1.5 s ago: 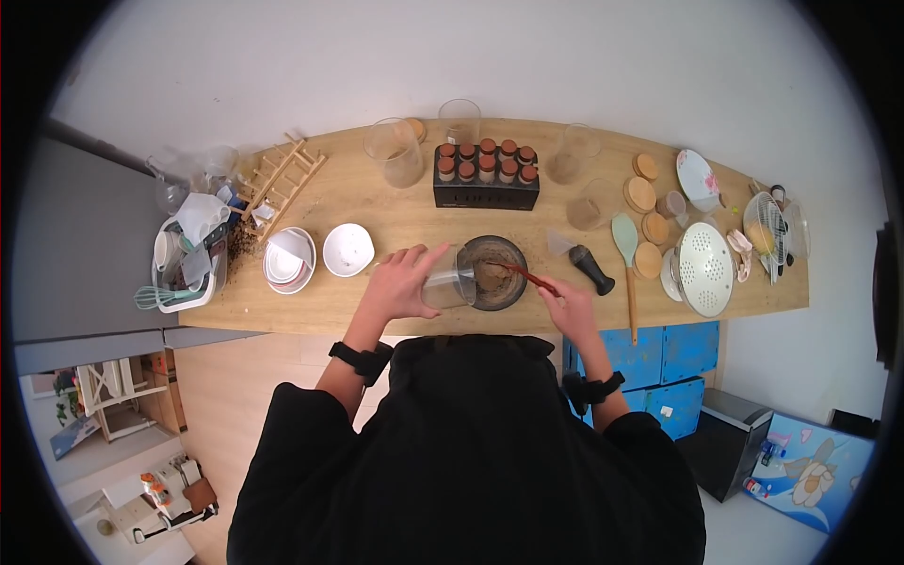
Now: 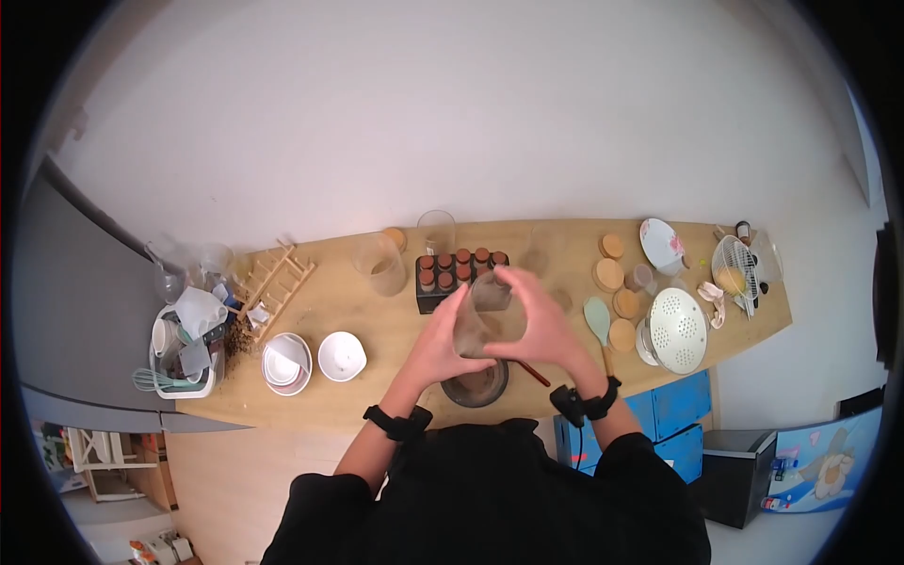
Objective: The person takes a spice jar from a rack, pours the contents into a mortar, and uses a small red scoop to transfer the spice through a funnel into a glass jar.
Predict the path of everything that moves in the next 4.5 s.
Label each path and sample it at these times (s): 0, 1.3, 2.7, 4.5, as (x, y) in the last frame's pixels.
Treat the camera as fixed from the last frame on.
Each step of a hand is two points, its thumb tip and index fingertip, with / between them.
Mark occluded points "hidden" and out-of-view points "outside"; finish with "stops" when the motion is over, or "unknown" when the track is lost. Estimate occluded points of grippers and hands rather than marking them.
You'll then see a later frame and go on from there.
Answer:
large clear glass jar: (489, 314) (496, 222) stops
black pestle: (558, 337) (558, 337) (487, 365) (486, 369)
left hand: (489, 360)/(462, 286) (410, 376)/(402, 358) (408, 384)/(402, 369) unknown
right hand: (492, 344)/(499, 267) (502, 230)/(519, 196) (486, 367)/(494, 351) (484, 364)/(495, 355)

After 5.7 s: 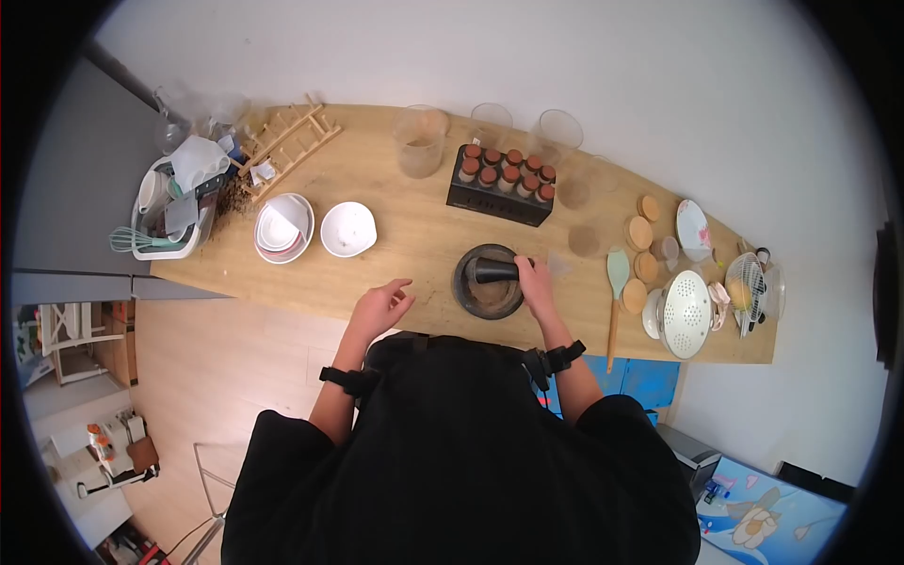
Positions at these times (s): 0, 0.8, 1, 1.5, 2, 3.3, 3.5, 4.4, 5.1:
black pestle: (499, 270) (514, 279) (498, 281) (506, 286) (591, 306) (587, 292) stops
slim glass spice jar: (507, 182) (507, 182) (507, 182) (507, 182) hidden (515, 170) (520, 177) (494, 307) (458, 295)
red-brown jar cap: (510, 174) (510, 174) (510, 174) (510, 174) (510, 174) (513, 149) (504, 141) (525, 307) (535, 301)
left hand: (412, 298)/(409, 284) (406, 297)/(404, 282) (409, 298)/(407, 282) (424, 279)/(423, 262) (528, 188)/(517, 166) (525, 168)/(514, 153) (519, 154)/(518, 140) (520, 324)/(513, 305) (494, 299)/(492, 289)
right hand: (520, 256)/(519, 267) (534, 264)/(535, 285) (522, 263)/(521, 280) (529, 271)/(526, 285) (607, 318)/(596, 322) (603, 306)/(595, 310) (605, 304)/(605, 308) (532, 307)/(534, 297) (535, 304)/(544, 293)

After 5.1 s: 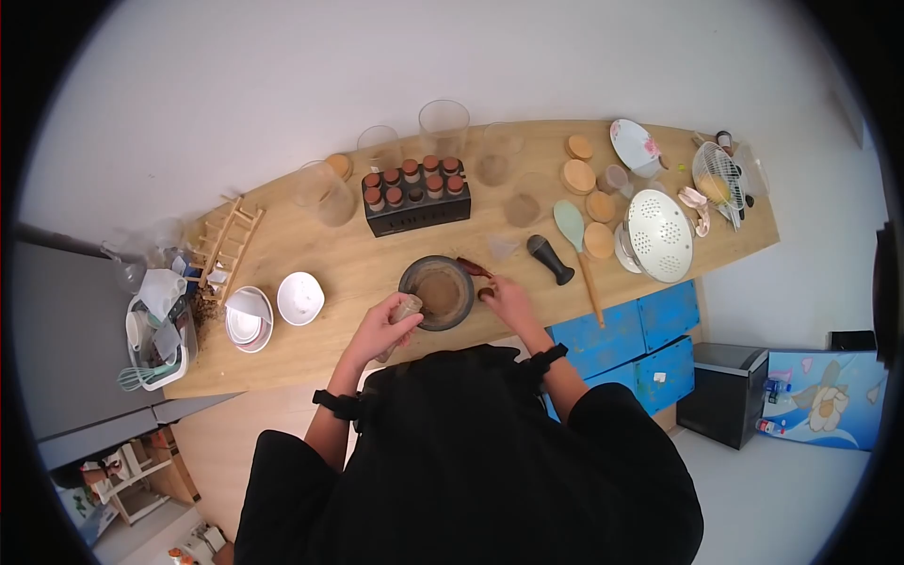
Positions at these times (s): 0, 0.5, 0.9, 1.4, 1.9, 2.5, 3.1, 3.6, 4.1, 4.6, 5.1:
small red scoop: (479, 271) (479, 271) (479, 271) (479, 271) (479, 271) (515, 262) (454, 295) (451, 307) (453, 302) (456, 306) (460, 305)
slim glass spice jar: (398, 322) (407, 315) (417, 317) (413, 324) (384, 321) hidden hidden hidden hidden hidden (376, 321)
clear plastic funnel: (501, 249) (478, 248) (449, 299) (438, 305) (405, 308) (386, 321) (388, 326) (392, 330) (391, 326) (392, 321) (404, 307)
left hand: (421, 316)/(419, 306) (423, 320)/(422, 313) (433, 324)/(439, 302) (413, 307)/(422, 319) (386, 310)/(399, 322) (370, 323)/(379, 334) (369, 333)/(376, 342) (372, 338)/(376, 346) (371, 334)/(375, 344) (375, 330)/(379, 336) (389, 324)/(389, 311)
right hand: (487, 296)/(492, 282) (483, 274)/(490, 260) (442, 333)/(447, 296) (425, 323)/(440, 285) (487, 279)/(497, 272) (535, 274)/(534, 272) (459, 306)/(461, 294) (462, 302)/(467, 297) (463, 302)/(469, 295) (482, 300)/(480, 300) (504, 302)/(497, 302)

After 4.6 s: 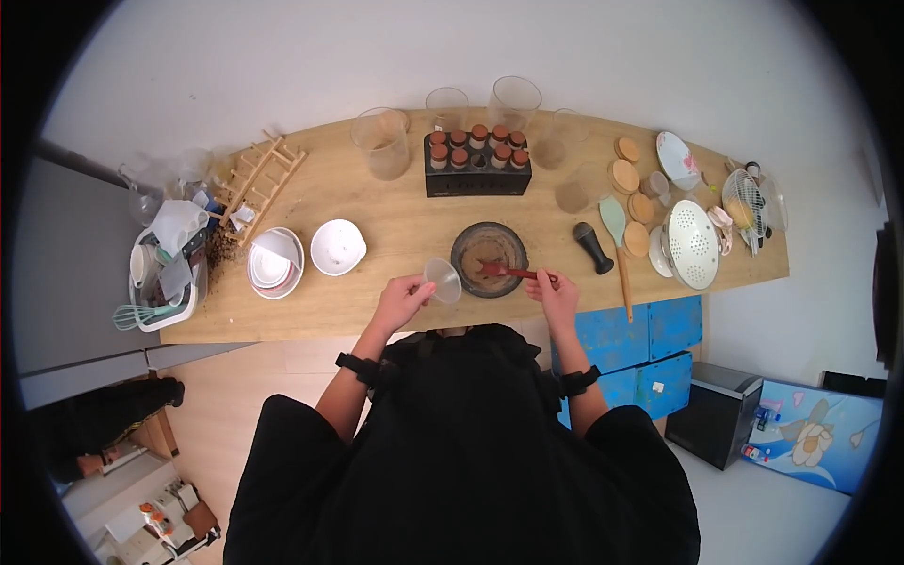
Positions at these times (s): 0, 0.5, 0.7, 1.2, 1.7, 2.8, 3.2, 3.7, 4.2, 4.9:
small red scoop: (517, 273) (534, 268) (524, 270) (558, 258) (524, 259) (534, 266) (531, 262) (527, 269) (562, 244) (531, 260)
clear plastic funnel: (441, 281) (456, 268) (466, 267) (454, 256) (453, 261) (451, 266) (461, 258) (471, 264) (455, 254) (448, 254)
left hand: (432, 284)/(431, 293) (449, 280)/(446, 268) (458, 281)/(459, 264) (420, 259)/(459, 267) (449, 277)/(442, 259) (447, 279)/(437, 269) (443, 269)/(456, 265) (466, 284)/(458, 259) (440, 266)/(453, 258) (446, 266)/(438, 251)
right hand: (542, 271)/(538, 271) (572, 273)/(563, 273) (558, 282)/(554, 276) (595, 291)/(593, 276) (526, 276)/(528, 264) (566, 273)/(556, 273) (545, 297)/(544, 279) (537, 305)/(542, 288) (584, 273)/(582, 261) (535, 265)/(537, 256)

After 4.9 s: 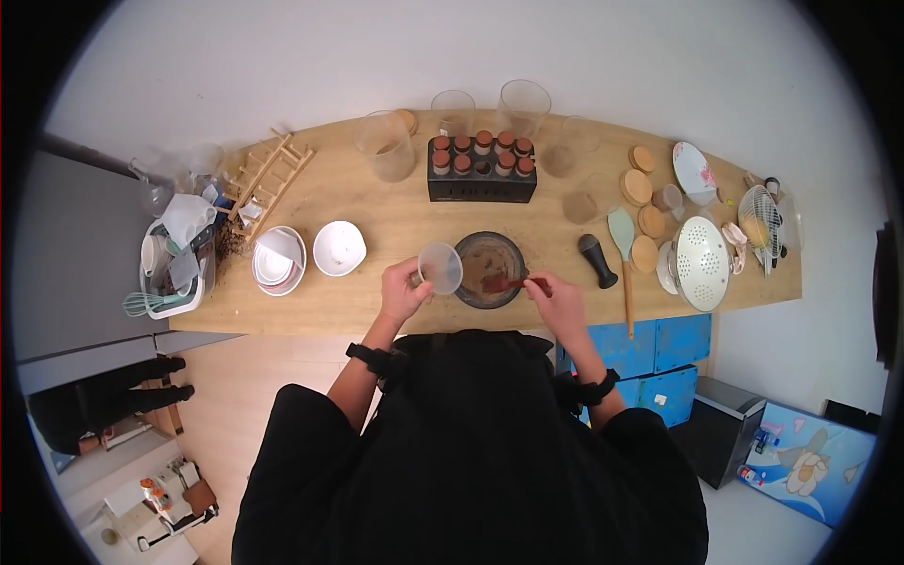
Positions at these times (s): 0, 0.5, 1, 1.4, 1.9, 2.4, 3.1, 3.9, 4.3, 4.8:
small red scoop: (517, 284) (521, 266) (503, 277) (504, 270) (496, 279) (508, 280) (505, 285) (524, 277) (520, 278) (513, 281)
left hand: (435, 282)/(431, 263) (434, 281)/(430, 267) (430, 285)/(426, 272) (427, 288)/(424, 273) (425, 290)/(422, 279) (422, 292)/(420, 281) (423, 292)/(420, 285) stops
right hand: (529, 283)/(531, 274) (525, 280)/(528, 268) (513, 281)/(514, 270) (512, 282)/(512, 271) (507, 290)/(505, 279) (514, 291)/(513, 280) (514, 290)/(516, 280) (529, 285)/(534, 276) (536, 277)/(535, 273) (544, 285)/(538, 280)

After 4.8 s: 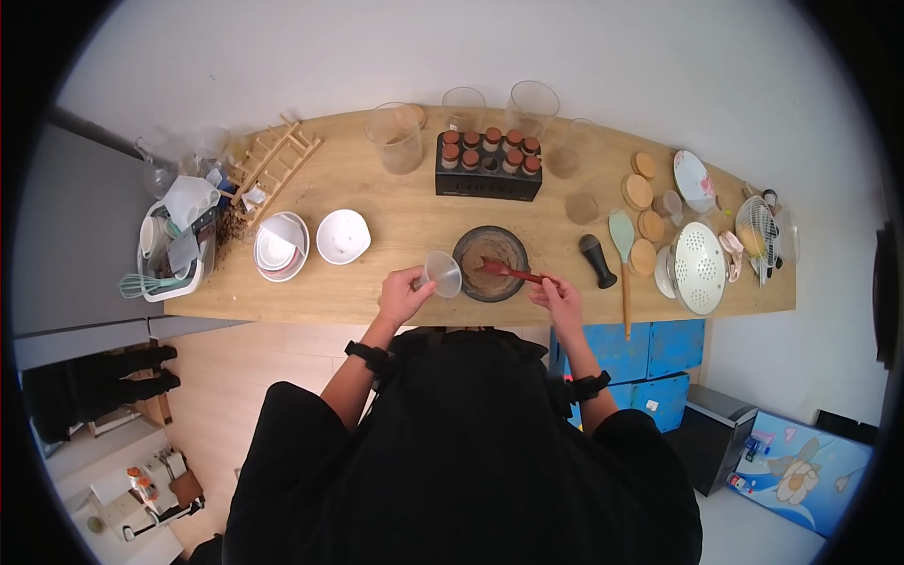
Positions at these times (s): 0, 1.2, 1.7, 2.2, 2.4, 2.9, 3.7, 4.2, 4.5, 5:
small red scoop: (517, 274) (522, 276) (521, 277) (514, 278) (522, 272) (524, 263) (518, 273) (527, 272) (516, 284) (546, 265)
slim glass spice jar: (417, 282) (423, 279) (422, 276) (425, 272) (426, 271) (428, 267) (421, 278) (435, 273) stops
clear plastic funnel: (442, 274) (450, 268) (446, 266) (465, 261) (459, 260) (453, 260) (444, 270) (462, 266) stops
left hand: (435, 284)/(430, 277) (436, 274)/(438, 279) (438, 273)/(437, 272) (446, 269)/(460, 265) (435, 258)/(457, 268) (449, 274)/(440, 259) (440, 279)/(431, 272) (454, 277)/(452, 263) (452, 273)/(465, 267) (457, 277)/(455, 273)
right hand: (547, 279)/(541, 274) (539, 275)/(541, 271) (555, 284)/(547, 281) (538, 302)/(539, 284) (550, 300)/(547, 282) (537, 278)/(538, 266) (545, 275)/(539, 272) (563, 286)/(556, 277) (551, 306)/(549, 287) (579, 279)/(576, 269)

